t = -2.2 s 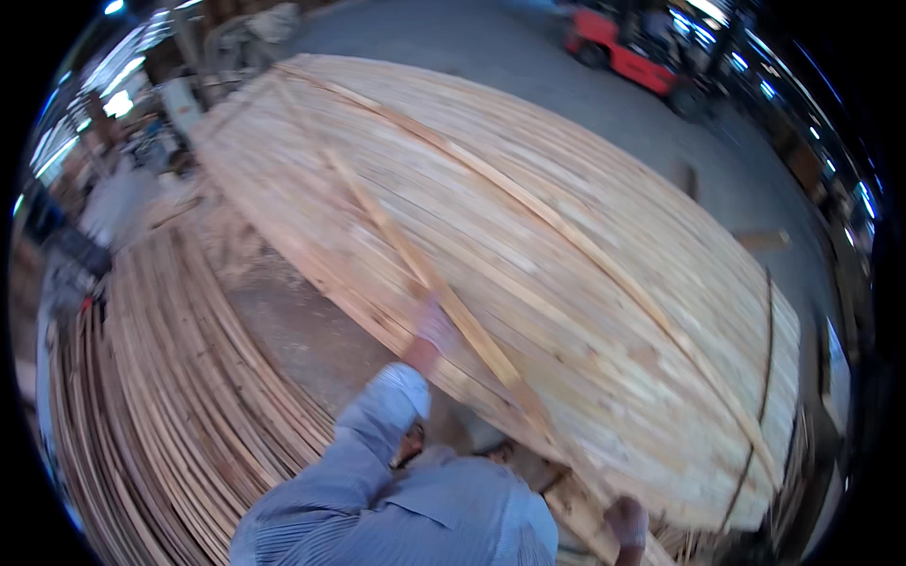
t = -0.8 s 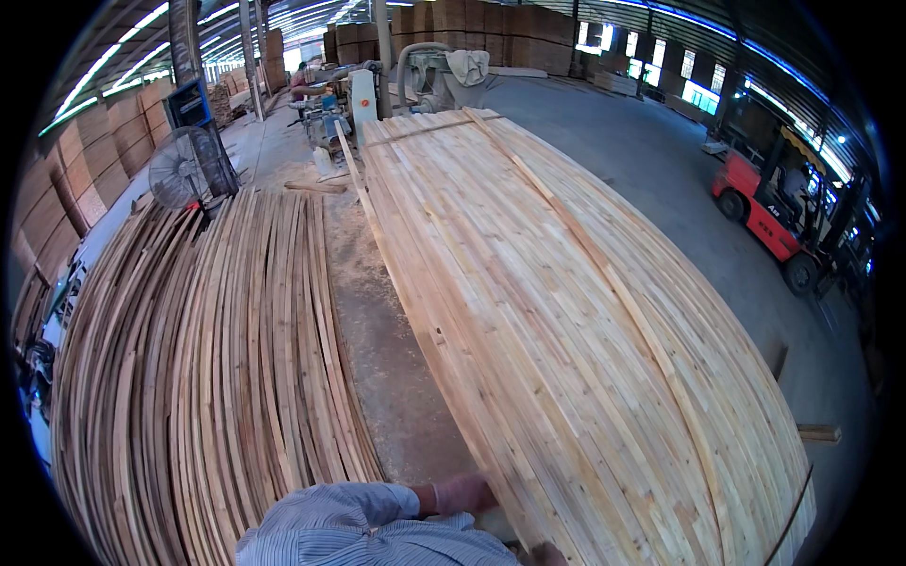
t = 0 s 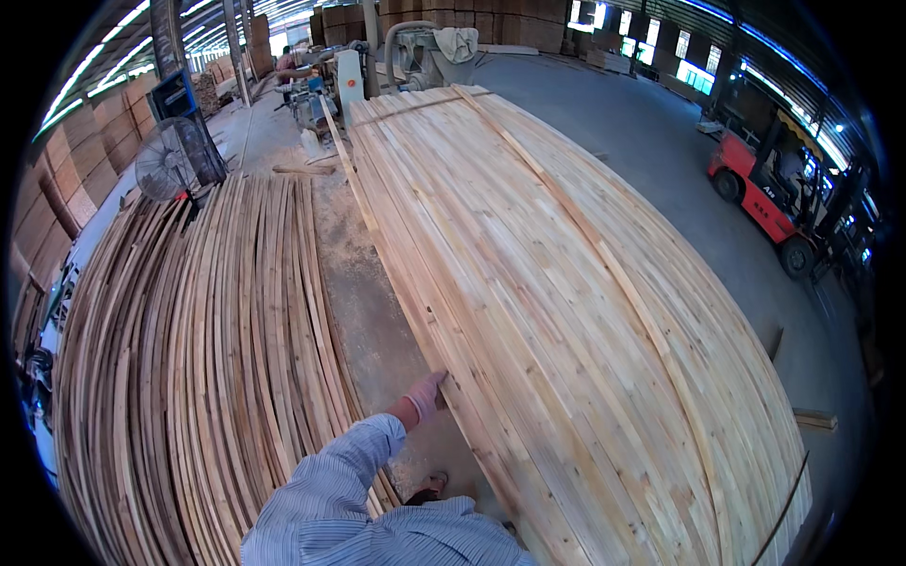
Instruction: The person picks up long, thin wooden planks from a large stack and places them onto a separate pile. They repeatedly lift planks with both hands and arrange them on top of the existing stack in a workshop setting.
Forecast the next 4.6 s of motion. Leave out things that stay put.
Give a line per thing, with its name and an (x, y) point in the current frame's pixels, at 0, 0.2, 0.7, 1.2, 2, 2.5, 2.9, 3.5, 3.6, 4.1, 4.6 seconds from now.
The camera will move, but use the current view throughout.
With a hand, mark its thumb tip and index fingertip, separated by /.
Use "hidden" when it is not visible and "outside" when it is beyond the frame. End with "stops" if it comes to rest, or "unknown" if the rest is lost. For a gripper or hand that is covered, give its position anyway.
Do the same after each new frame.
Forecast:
long pale wooden plank: (399, 290) (387, 262) (369, 229) (414, 273) (440, 230) hidden hidden hidden hidden hidden hidden
long pale plank with a reddish patch: (602, 250) (602, 250) (602, 250) (602, 250) (602, 250) (602, 250) (676, 410) (637, 401) (637, 402) (623, 403) (603, 463)
left hand: (445, 371)/(453, 373) (461, 384)/(470, 385) (507, 458)/(513, 463) (434, 351)/(447, 356) (577, 397)/(555, 372) (572, 393)/(551, 370) stops
right hand: outside outside (516, 508)/(531, 502) (540, 562)/(564, 555) (583, 516)/(602, 506) (633, 474)/(639, 475) (694, 454)/(711, 450) (653, 481)/(674, 472) (650, 479)/(672, 471) (641, 437)/(660, 431) (631, 472)/(638, 469)

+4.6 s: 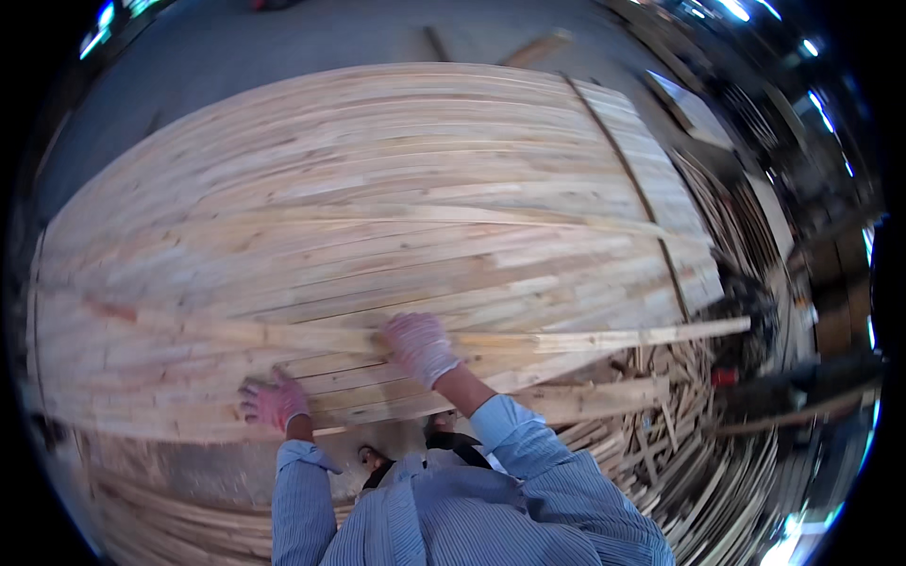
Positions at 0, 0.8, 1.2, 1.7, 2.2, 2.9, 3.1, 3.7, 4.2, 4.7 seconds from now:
long pale plank with a reddish patch: (382, 341) (402, 390) (437, 385) (446, 370) (418, 389) (423, 389) (421, 412) (304, 444) (207, 460) (229, 483)
left hand: (276, 371)/(245, 385) (247, 392)/(274, 369) (250, 391)/(279, 367) (244, 375)/(275, 353) (258, 381)/(285, 364) (264, 395)/(287, 378) (267, 397)/(287, 382) (280, 423)/(304, 403) (227, 421)/(243, 414) (260, 460)/(270, 453)
right hand: (391, 352)/(394, 338) (415, 420)/(410, 411) (408, 423)/(407, 419) (405, 420)/(404, 414) (412, 447)/(409, 430) (539, 460)/(542, 450) (543, 456)/(560, 441) (580, 435)/(592, 411) (580, 461)/(588, 450) (585, 434)/(586, 428)

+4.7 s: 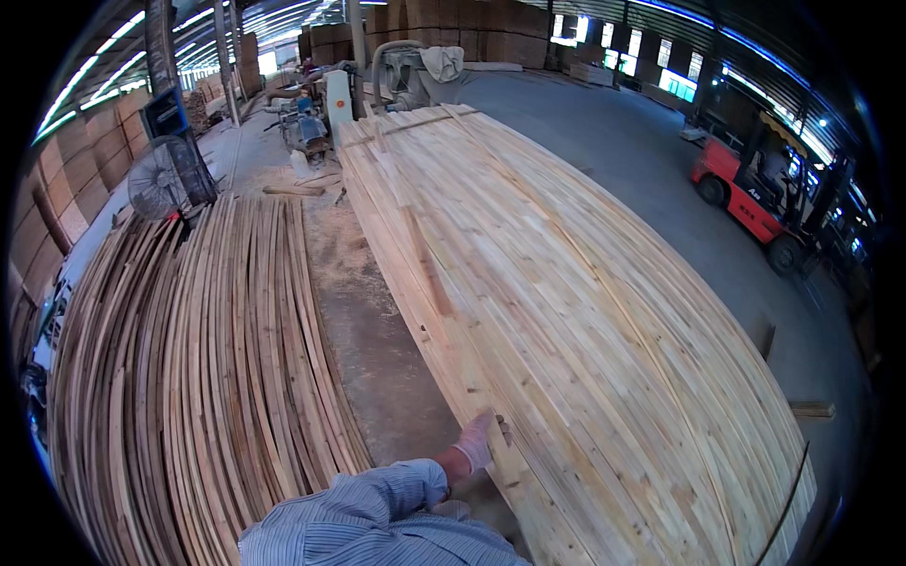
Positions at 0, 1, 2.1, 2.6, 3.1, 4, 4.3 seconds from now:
long pale plank with a reddish patch: (478, 389) (412, 330) (387, 297) (364, 281) (388, 277) hidden hidden
long yellowish wooden plank: (587, 265) (587, 265) (587, 265) (587, 265) (587, 265) (587, 265) (685, 432)
left hand: (490, 410)/(499, 418) (496, 475)/(510, 481) (513, 502)/(515, 507) (437, 394)/(447, 395) (472, 390)/(457, 375) (570, 412)/(552, 387) (570, 413)/(554, 389)
right hand: outside (513, 528)/(533, 519) (513, 512)/(534, 510) (549, 560)/(563, 557) (544, 565)/(556, 565) (678, 467)/(692, 461) (699, 458)/(701, 455)

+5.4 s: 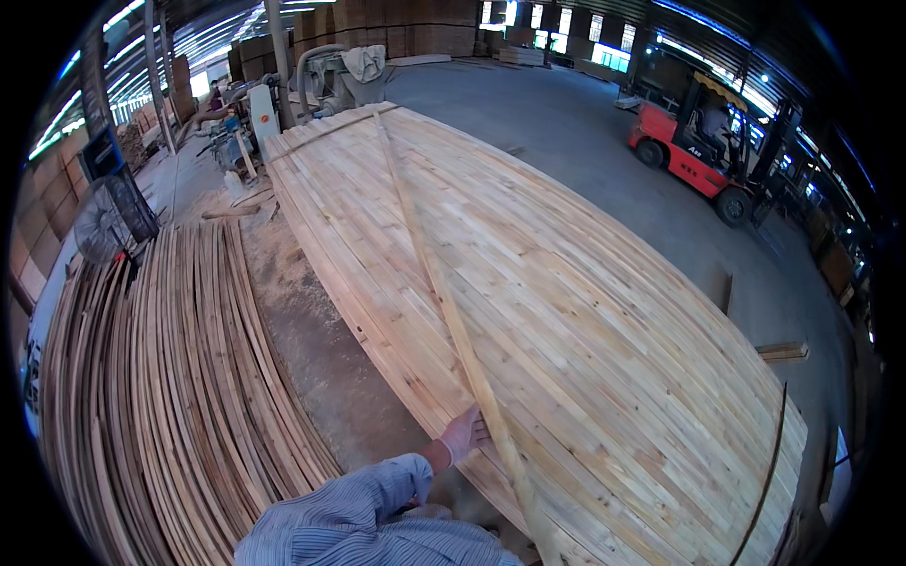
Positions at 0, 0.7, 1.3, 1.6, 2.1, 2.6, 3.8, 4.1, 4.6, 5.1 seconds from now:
long yellowish wooden plank: (474, 371) (452, 394) (368, 380) (341, 365) (339, 337) (300, 321) (328, 313) hidden hidden hidden
thin dark wooden stick: (774, 467) (774, 467) (774, 467) (774, 467) (774, 467) (774, 467) (774, 467) (774, 467) (774, 467) (803, 482)
left hand: (476, 407)/(489, 414) (460, 413)/(477, 422) (375, 389)/(401, 393) (356, 379)/(379, 382) (467, 445)/(480, 459) (386, 399)/(405, 407) (395, 410)/(393, 400) (392, 360)/(377, 345) (597, 524)/(615, 493) (606, 535)/(621, 502)
right hand: outside outside (522, 558)/(535, 546) outside/(539, 557) (491, 505)/(498, 504) outside (474, 494)/(491, 486) outside outside outside

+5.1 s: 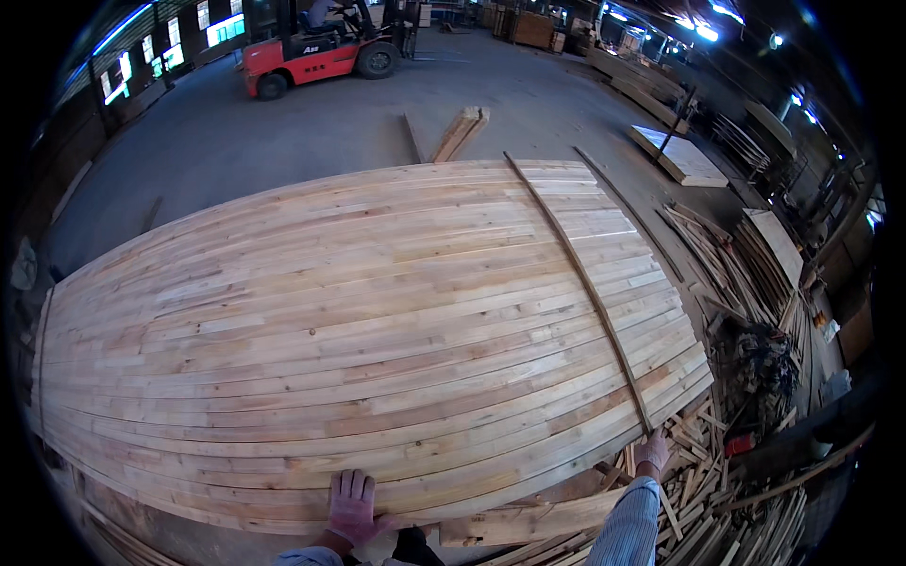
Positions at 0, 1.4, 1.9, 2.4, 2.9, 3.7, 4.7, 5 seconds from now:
thin dark wooden stick: (587, 283) (157, 417) (87, 394) (47, 390) hidden hidden hidden hidden
left hand: (396, 518)/(371, 481) outside outside outside unknown
right hand: (644, 444)/(656, 432) (257, 550)/(264, 553) (154, 496)/(157, 497) (94, 463)/(96, 464) (66, 456)/(68, 457) unknown

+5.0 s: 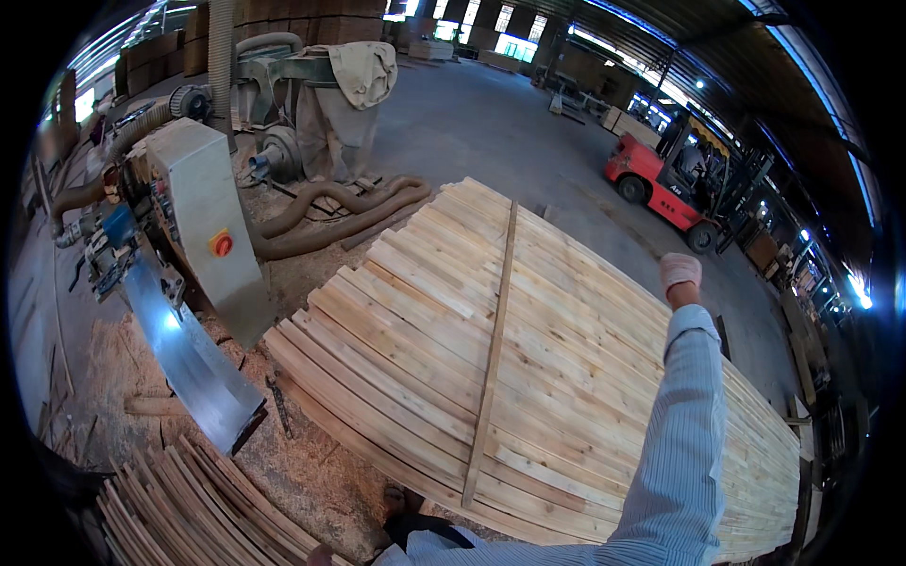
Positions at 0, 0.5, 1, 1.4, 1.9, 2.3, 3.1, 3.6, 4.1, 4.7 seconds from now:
thin dark wooden stick: (630, 226) (572, 291) (507, 348) (514, 358) (508, 368) (422, 248) (135, 446) (100, 413) hidden hidden
thin brown wooden stick: (495, 347) (495, 347) (495, 347) (503, 350) (503, 367) (435, 246) (156, 448) (117, 419) hidden hidden
left hand: (330, 548)/(332, 547) (332, 531)/(330, 530) (294, 507)/(290, 507) (307, 505)/(303, 504) (312, 507)/(310, 506) (318, 528)/(315, 525) outside outside outside (345, 540)/(349, 539)
right hand: (671, 267)/(671, 269) (587, 403)/(592, 398) (451, 492)/(485, 484) (457, 528)/(465, 523) (475, 539)/(474, 529) (449, 499)/(445, 480) (225, 497)/(228, 495) (160, 449)/(164, 448) unknown

